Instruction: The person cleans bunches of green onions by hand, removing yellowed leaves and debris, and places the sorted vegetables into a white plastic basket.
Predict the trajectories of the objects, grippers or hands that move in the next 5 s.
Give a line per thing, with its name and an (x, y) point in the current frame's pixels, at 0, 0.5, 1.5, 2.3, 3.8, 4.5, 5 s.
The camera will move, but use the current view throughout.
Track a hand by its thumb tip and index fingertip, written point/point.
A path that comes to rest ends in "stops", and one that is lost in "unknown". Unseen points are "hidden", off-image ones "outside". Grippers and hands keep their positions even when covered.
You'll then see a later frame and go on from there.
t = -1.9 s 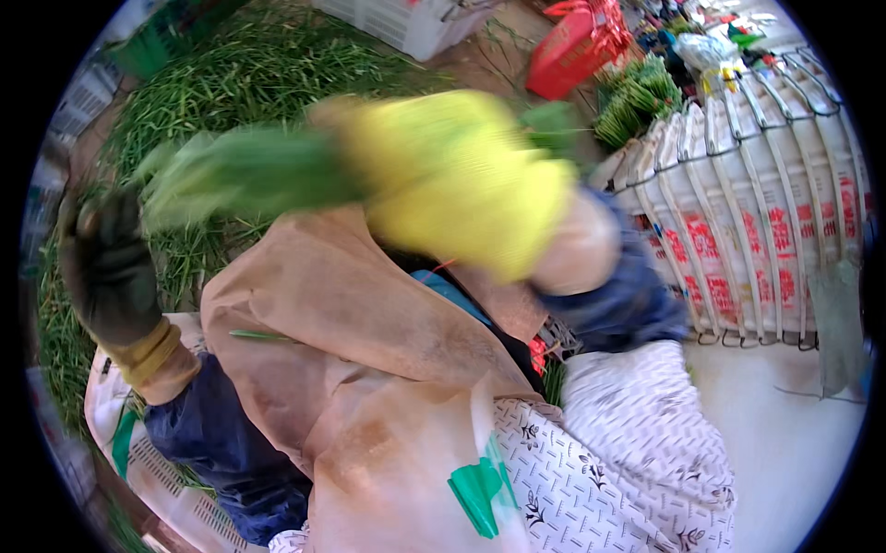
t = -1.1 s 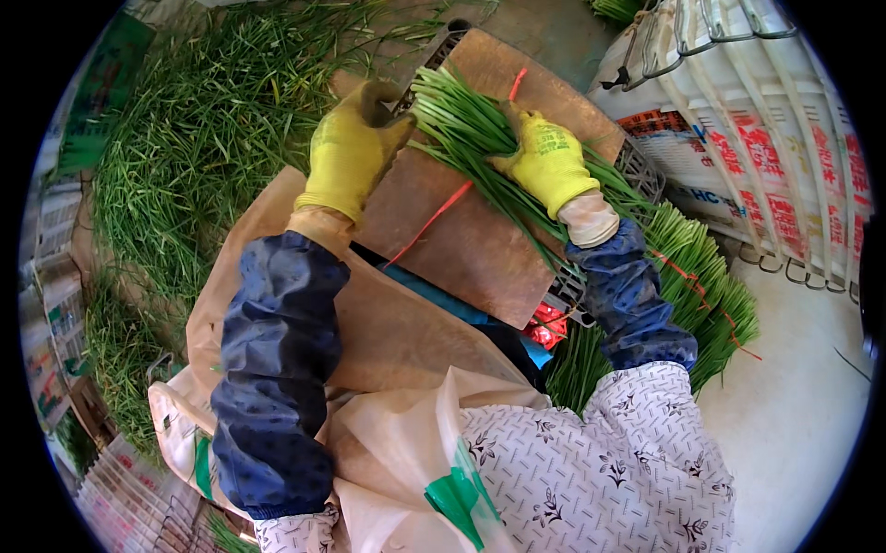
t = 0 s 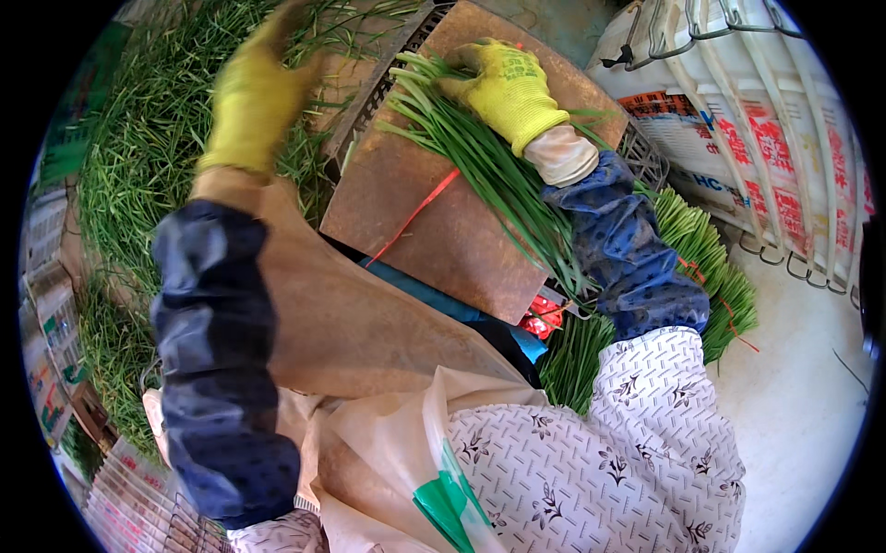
left hand: (320, 51)/(302, 7) (455, 70)/(472, 18) (461, 92)/(474, 75) (491, 103)/(503, 72) (475, 50)/(473, 18) (199, 120)/(181, 97) (460, 140)/(485, 115)
right hand: (438, 84)/(458, 60) (562, 41)/(534, 45) (532, 144)/(525, 114) (544, 118)/(538, 76) (437, 179)/(480, 88) (441, 177)/(479, 100) (449, 173)/(475, 115)

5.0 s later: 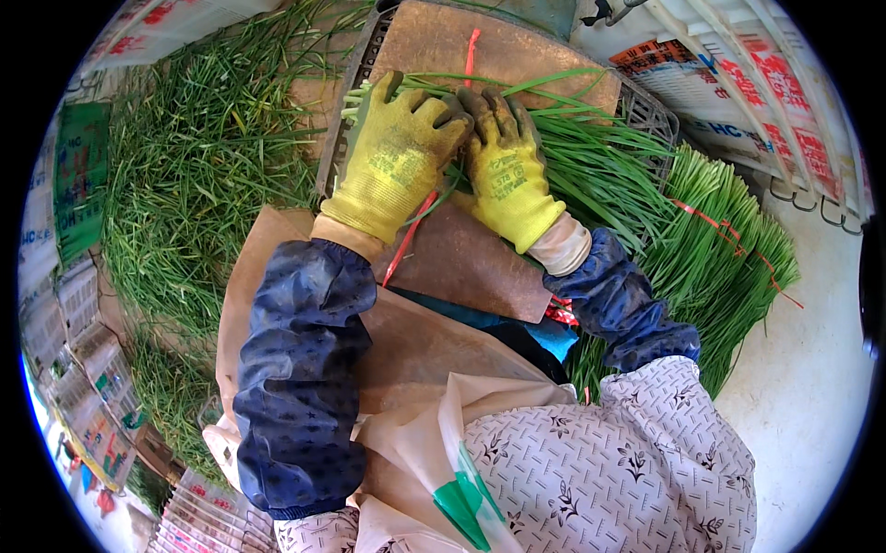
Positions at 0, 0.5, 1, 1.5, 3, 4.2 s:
left hand: (443, 148)/(461, 117) (269, 55)/(279, 47) (419, 63)/(412, 21) (447, 130)/(452, 91) (479, 144)/(468, 90) (352, 315)/(344, 306)
right hand: (442, 182)/(455, 117) (438, 187)/(454, 107) (474, 173)/(499, 86) (495, 148)/(498, 80) (543, 159)/(549, 156) (153, 199)/(130, 192)

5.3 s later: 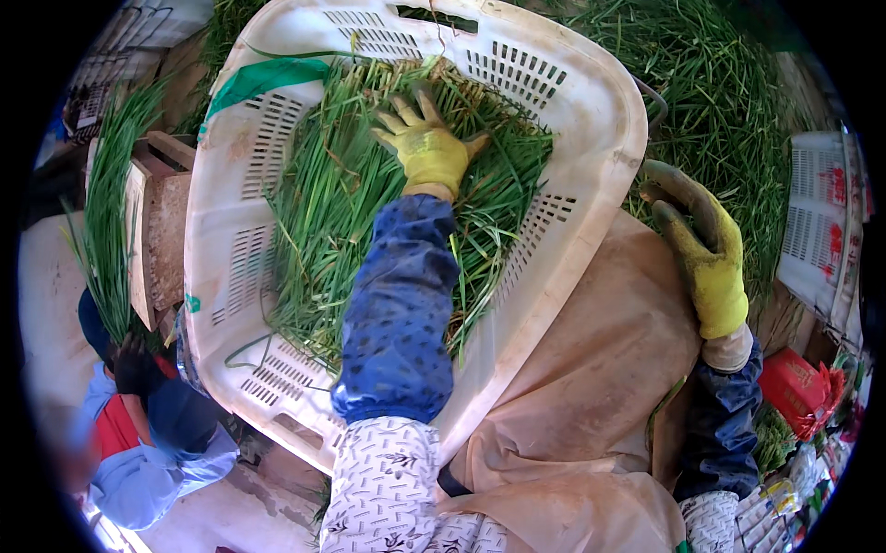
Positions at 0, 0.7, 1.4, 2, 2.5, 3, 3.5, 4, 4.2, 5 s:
bunch of green onions with yellowed leaves: (401, 194) (384, 182) (450, 247) (458, 243) (441, 284) (437, 276) (417, 309) (579, 271) (636, 292) (625, 396)
left hand: (468, 137)/(413, 85) (391, 134)/(333, 92) (432, 211)/(406, 163) (416, 162)/(412, 127) (398, 239)/(397, 204) (407, 159)/(397, 124) (406, 236)/(410, 214) (366, 280)/(349, 251) (358, 262)/(343, 239) (541, 254)/(535, 220)
right hand: (662, 210)/(659, 172) (621, 220)/(617, 169) (441, 148)/(441, 138) (445, 138)/(442, 143) (416, 187)/(430, 169) (415, 166)/(449, 143) (387, 207)/(407, 176) (802, 88)/(767, 39) unknown

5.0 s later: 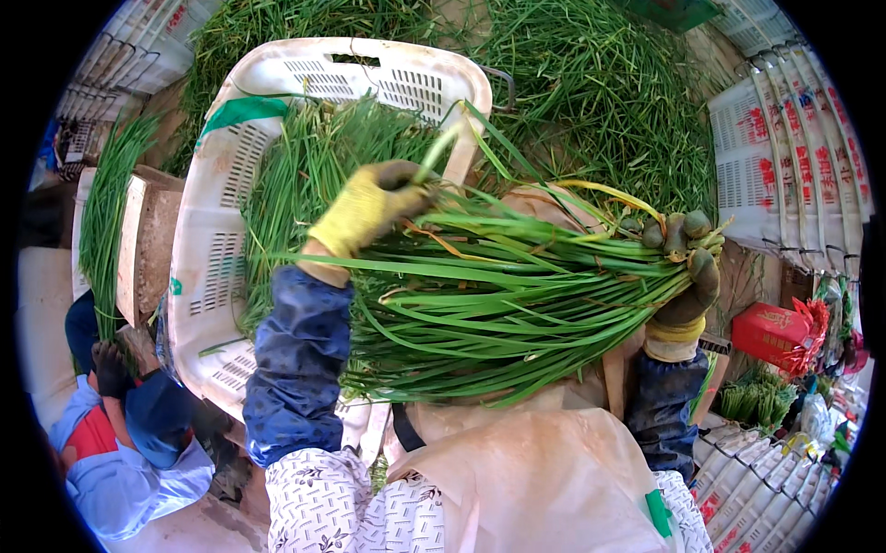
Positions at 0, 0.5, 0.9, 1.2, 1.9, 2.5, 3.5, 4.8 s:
bunch of green onions with yellowed leaves: (526, 290) (543, 321) (595, 308) (643, 275) hidden (581, 279) (579, 239) (697, 175)
left hand: (431, 195)/(430, 180) (412, 54)/(434, 72) (649, 252)/(622, 235) (612, 140)/(610, 108) unknown
right hand: (705, 259)/(694, 221) (710, 274)/(691, 234) (702, 269)/(691, 203) (769, 235)/(757, 194) unknown

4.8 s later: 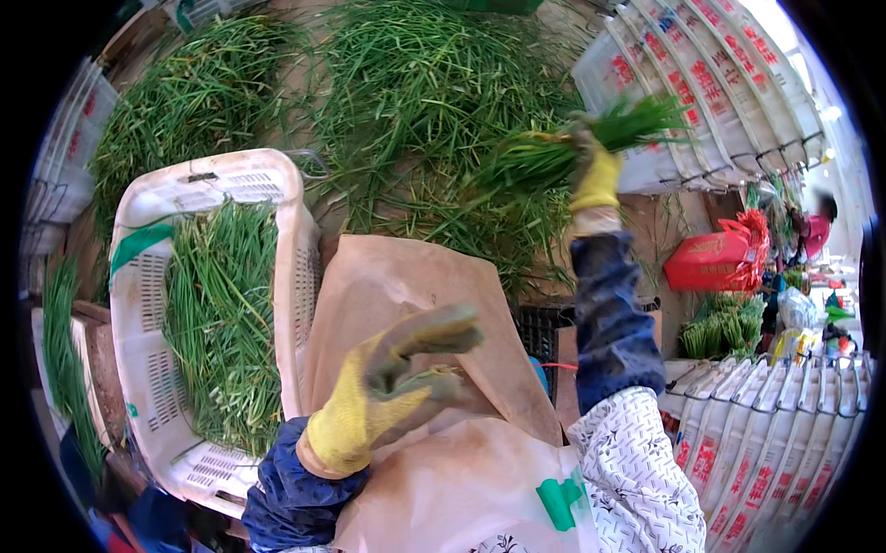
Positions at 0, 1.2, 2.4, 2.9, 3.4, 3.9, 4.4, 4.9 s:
bunch of green onions with yellowed leaves: (561, 155) (455, 285) (381, 317) (420, 318) (420, 326) (414, 342) (400, 343) (396, 339)
left hand: (459, 397)/(459, 316) (436, 393)/(455, 377) (291, 440)/(262, 378) (327, 435)/(353, 404) (321, 442)/(343, 424) (320, 438)/(345, 422) (335, 427)/(313, 375) (339, 431)/(307, 377)
right hand: (572, 143)/(566, 140) (478, 426)/(427, 343) (481, 226)/(462, 178) (598, 168)/(593, 170) (591, 167)/(571, 167) (492, 245)/(486, 197) (436, 312)/(449, 266) (566, 163)/(562, 142)

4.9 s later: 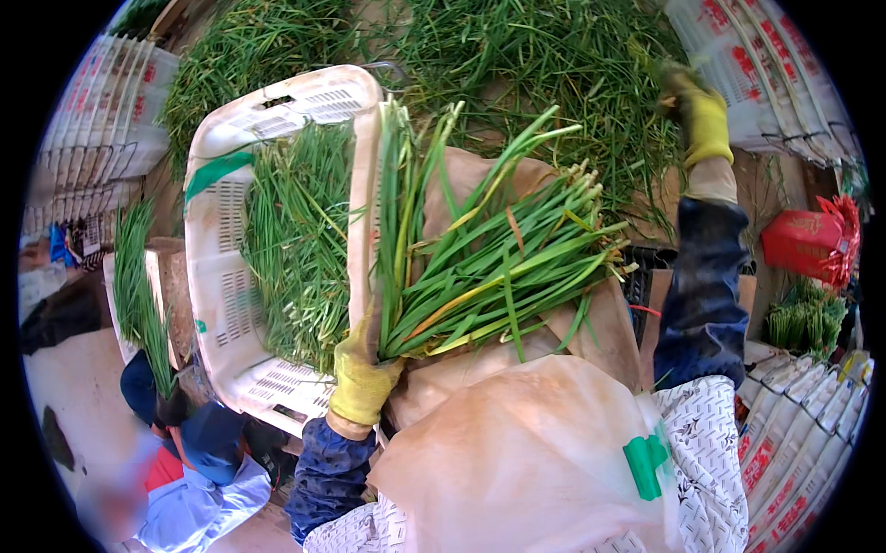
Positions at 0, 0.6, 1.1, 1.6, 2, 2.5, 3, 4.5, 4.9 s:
bunch of green onions with yellowed leaves: (471, 256) (434, 277) (485, 247) (493, 256) (458, 273) (450, 264) (439, 272) (462, 275) (467, 260)
left hand: (402, 350)/(374, 291) (423, 375)/(411, 320) (425, 358)/(415, 292) (406, 361)/(395, 305) (383, 363)/(364, 328) (377, 347)/(365, 323) (397, 352)/(380, 321) (399, 370)/(380, 329) (375, 344)/(366, 314)
right hand: (646, 83)/(641, 63) (392, 103)/(378, 123) (544, 177)/(523, 179) (667, 47)/(658, 48) (570, 84)/(567, 72) (601, 175)/(598, 162) (546, 206)/(548, 184) (441, 132)/(436, 106) (627, 31)/(618, 32)

